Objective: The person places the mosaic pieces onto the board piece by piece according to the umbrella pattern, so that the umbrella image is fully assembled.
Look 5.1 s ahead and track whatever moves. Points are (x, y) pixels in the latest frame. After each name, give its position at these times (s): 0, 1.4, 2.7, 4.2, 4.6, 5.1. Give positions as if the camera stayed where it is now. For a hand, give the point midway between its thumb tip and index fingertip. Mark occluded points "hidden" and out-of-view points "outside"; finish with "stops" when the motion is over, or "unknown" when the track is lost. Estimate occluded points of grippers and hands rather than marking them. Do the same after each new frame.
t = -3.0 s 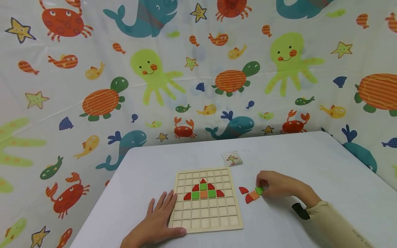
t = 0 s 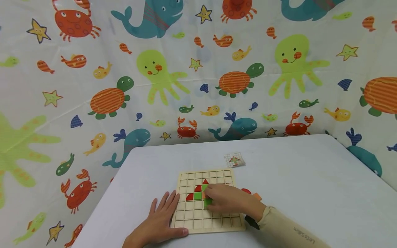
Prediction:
orange square mosaic tile: (257, 197) (257, 197) hidden (257, 197) (257, 192) (259, 184)
right hand: (204, 206) (204, 208) (205, 193) (254, 201) (254, 196) (256, 188)

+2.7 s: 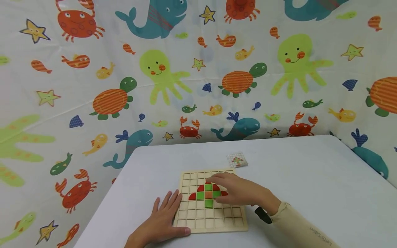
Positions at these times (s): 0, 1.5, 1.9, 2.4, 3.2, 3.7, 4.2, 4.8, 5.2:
orange square mosaic tile: hidden (260, 197) (260, 193) (262, 185) (241, 185) (220, 192) (211, 207) (210, 212) (209, 212)
right hand: (207, 193) (256, 201) (257, 197) (259, 189) (238, 190) (217, 197) (209, 210) (207, 215) (207, 216)

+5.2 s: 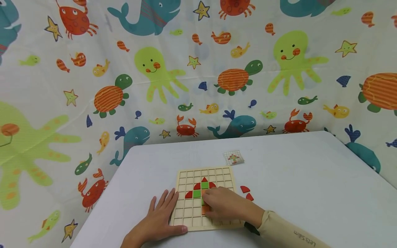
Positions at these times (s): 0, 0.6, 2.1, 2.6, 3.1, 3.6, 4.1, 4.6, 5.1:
red quarter-circle mosaic tile: hidden hidden (244, 188) (244, 189) (244, 187) (244, 184) (240, 181) (234, 178) (222, 190)
right hand: (203, 213) (210, 196) (241, 191) (241, 192) (242, 192) (241, 189) (237, 185) (228, 181) (217, 191)

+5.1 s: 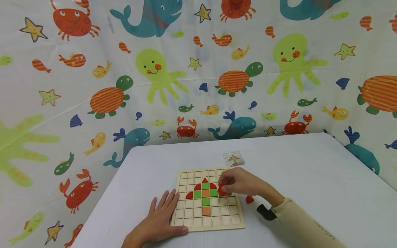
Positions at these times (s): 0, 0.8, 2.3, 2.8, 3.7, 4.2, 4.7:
red quarter-circle mosaic tile: (221, 189) (207, 211) (205, 221) stops
right hand: (217, 190) (204, 210) (204, 223) (204, 224) (198, 215) (215, 199) (244, 196)

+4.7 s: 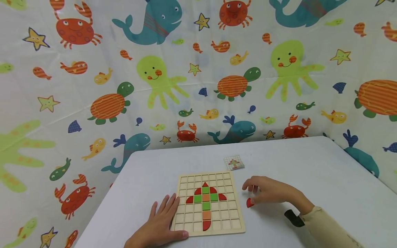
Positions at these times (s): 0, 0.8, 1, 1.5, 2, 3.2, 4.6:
red quarter-circle mosaic tile: (250, 203) (249, 203) (250, 203) (249, 192) (242, 187) (208, 199) (199, 227)
right hand: (243, 199) (245, 205) (246, 206) (245, 195) (237, 186) (202, 199) (193, 227)

